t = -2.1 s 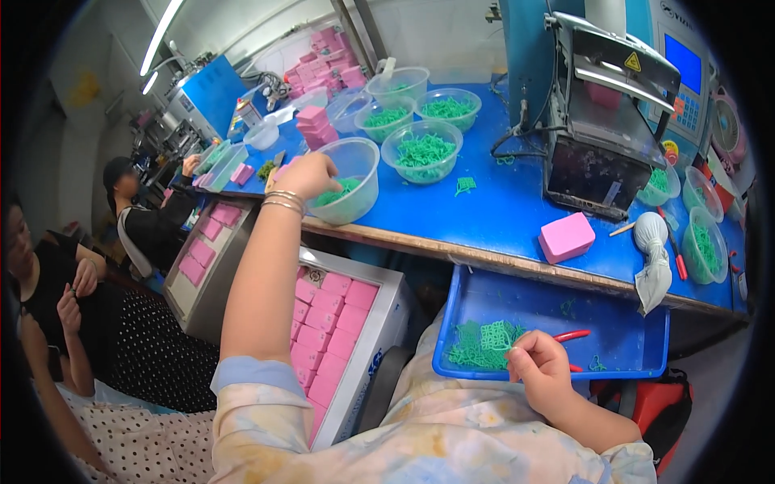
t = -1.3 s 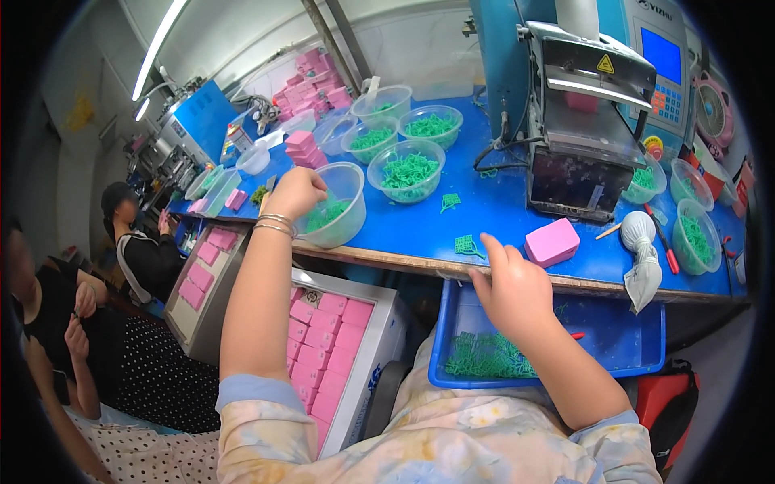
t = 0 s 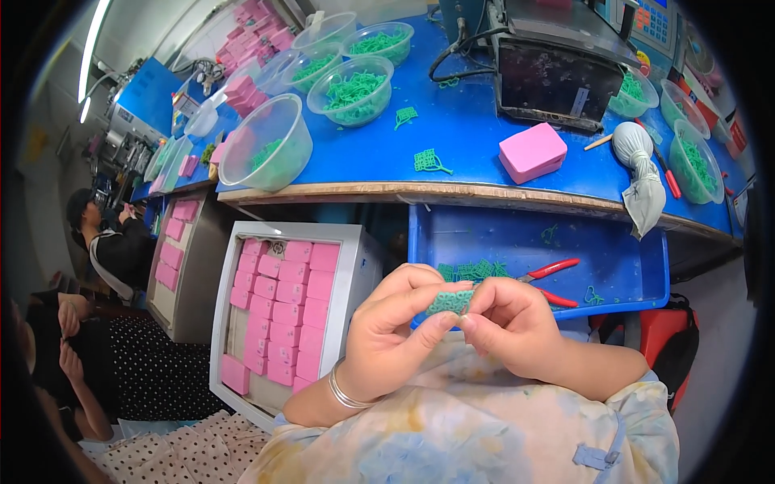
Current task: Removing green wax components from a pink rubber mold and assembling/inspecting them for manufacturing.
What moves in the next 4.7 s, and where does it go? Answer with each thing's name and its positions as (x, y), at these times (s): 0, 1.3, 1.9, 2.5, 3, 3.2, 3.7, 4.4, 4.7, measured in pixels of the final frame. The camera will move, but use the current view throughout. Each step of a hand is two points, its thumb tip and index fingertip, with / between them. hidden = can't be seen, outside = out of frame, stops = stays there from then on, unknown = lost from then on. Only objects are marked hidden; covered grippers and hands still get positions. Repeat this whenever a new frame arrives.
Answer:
green wax lattice piece with stem: hidden hidden (403, 223) (429, 303) (435, 316) (435, 317) (434, 320) (439, 321) (432, 321)
left hand: (453, 323)/(462, 286) (262, 172)/(265, 168) (391, 222)/(396, 199) (432, 328)/(436, 287) (440, 336)/(452, 306) (440, 335)/(451, 305) (440, 334)/(454, 306) (434, 335)/(443, 310) (431, 333)/(437, 309)
right hand: (461, 325)/(469, 326) (446, 313)/(445, 315) (463, 290)/(458, 288) (437, 337)/(442, 345) (439, 344)/(445, 350) (437, 343)/(443, 350) (437, 342)/(442, 346) (442, 332)/(442, 331) (448, 332)/(454, 331)

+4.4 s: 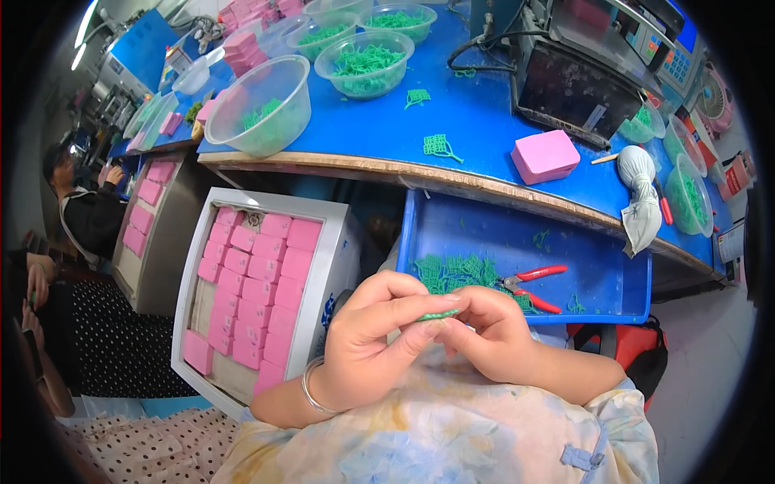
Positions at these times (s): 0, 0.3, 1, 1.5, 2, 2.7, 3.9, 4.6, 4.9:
left hand: (436, 330)/(448, 304) (432, 327)/(443, 302) (430, 331)/(447, 313) (429, 334)/(449, 322) (445, 348)/(431, 265) (447, 353)/(435, 281) (417, 318)/(434, 312) stops
right hand: (438, 326)/(437, 325) (446, 327)/(451, 326) (449, 322)/(447, 314) (449, 314)/(442, 302) (459, 321)/(467, 317) (460, 329)/(468, 326) stops

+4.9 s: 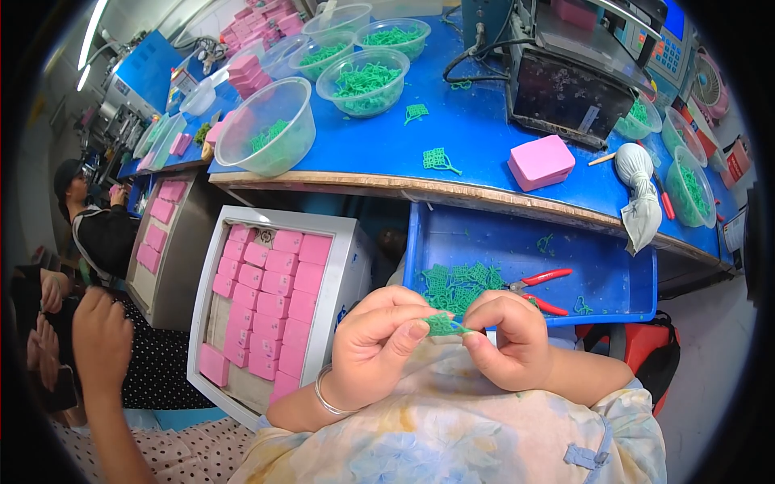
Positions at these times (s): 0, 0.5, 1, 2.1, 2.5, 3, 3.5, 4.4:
green wax lattice piece with stem: (438, 324) (441, 321) (447, 335) (444, 326) (444, 327) (446, 324) (455, 304) (449, 252)
left hand: (423, 326)/(438, 316) (440, 345)/(439, 283) (445, 349)/(455, 325) (458, 375)/(451, 294) (458, 374)/(451, 295) (459, 364)/(450, 289) (448, 339)/(442, 327) (462, 307)/(466, 314)
right hand: (463, 336)/(467, 332) (468, 333)/(475, 333) (469, 336)/(474, 338) (478, 328)/(476, 339) (474, 332)/(474, 342) (472, 332)/(472, 339) (477, 320)/(478, 324) (457, 271)/(450, 275)

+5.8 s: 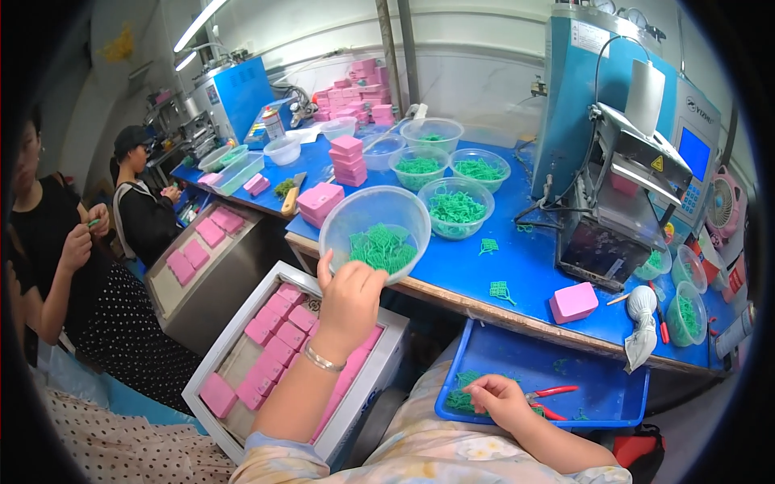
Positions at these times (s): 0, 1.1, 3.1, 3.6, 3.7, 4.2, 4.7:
green wax lattice piece with stem: (466, 380) (432, 238) hidden hidden hidden hidden hidden
large clear plastic bowl of green wax pieces: (375, 235) (397, 249) (381, 227) stops
left hand: (376, 285)/(382, 279) (396, 308)/(405, 301) unknown
right hand: (470, 390)/(465, 389) (442, 253)/(442, 245) (456, 397)/(457, 393) (453, 398)/(456, 395) (449, 403)/(453, 399) (458, 400)/(461, 394) (461, 400)/(465, 393)

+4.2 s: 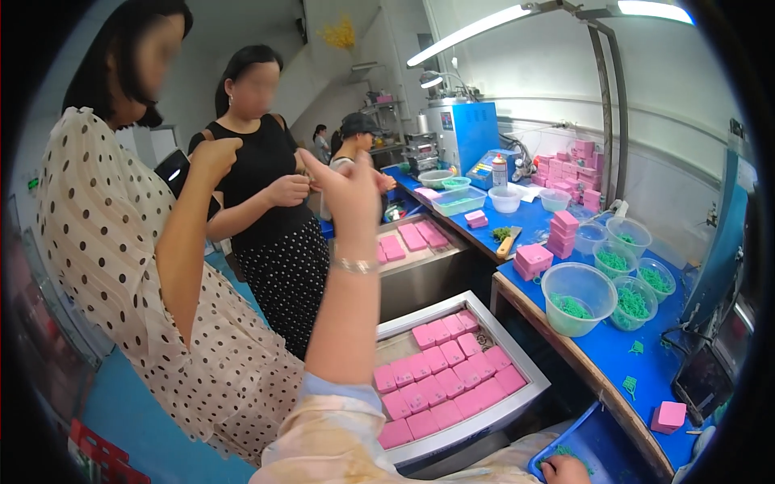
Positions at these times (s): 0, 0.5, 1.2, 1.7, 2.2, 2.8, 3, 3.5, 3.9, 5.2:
left hand: (366, 161)/(313, 157) (491, 322)/(479, 308) (518, 377)/(500, 358) (519, 417)/(520, 381) (503, 417)/(512, 388) (508, 415)/(513, 387) (507, 415)/(514, 387) (509, 408)/(513, 387) (510, 409)/(513, 386) (400, 404)/(406, 404)

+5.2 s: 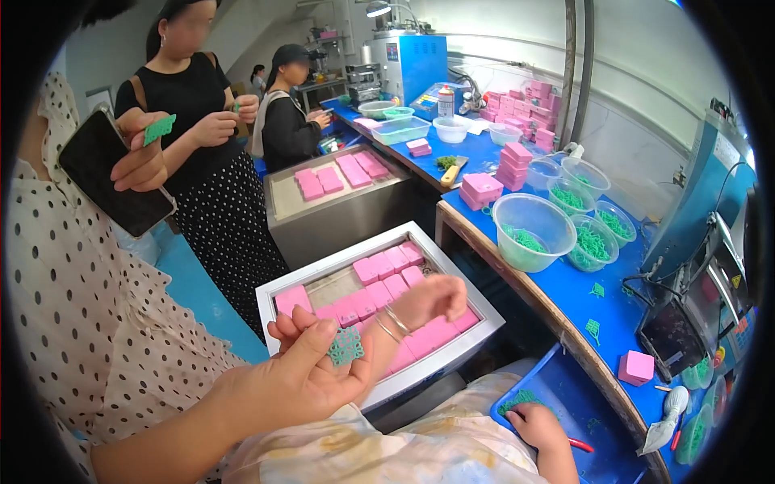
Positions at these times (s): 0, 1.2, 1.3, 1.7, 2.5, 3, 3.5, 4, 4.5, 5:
pale green wax lattice piece: (345, 347) (441, 289) (495, 358) (546, 427) stops
left hand: (339, 354)/(346, 353) (458, 268)/(463, 264) (504, 338)/(509, 330) (555, 414)/(567, 397) (542, 435)/(564, 422) stops
right hand: (507, 415)/(510, 413) (501, 406)/(504, 408) (510, 406)/(500, 413) (530, 441)/(516, 448) (528, 445)/(523, 450) (527, 443)/(523, 450) (548, 440)/(557, 434) (555, 439)/(561, 432) (553, 440)/(560, 432) (527, 444)/(528, 446)

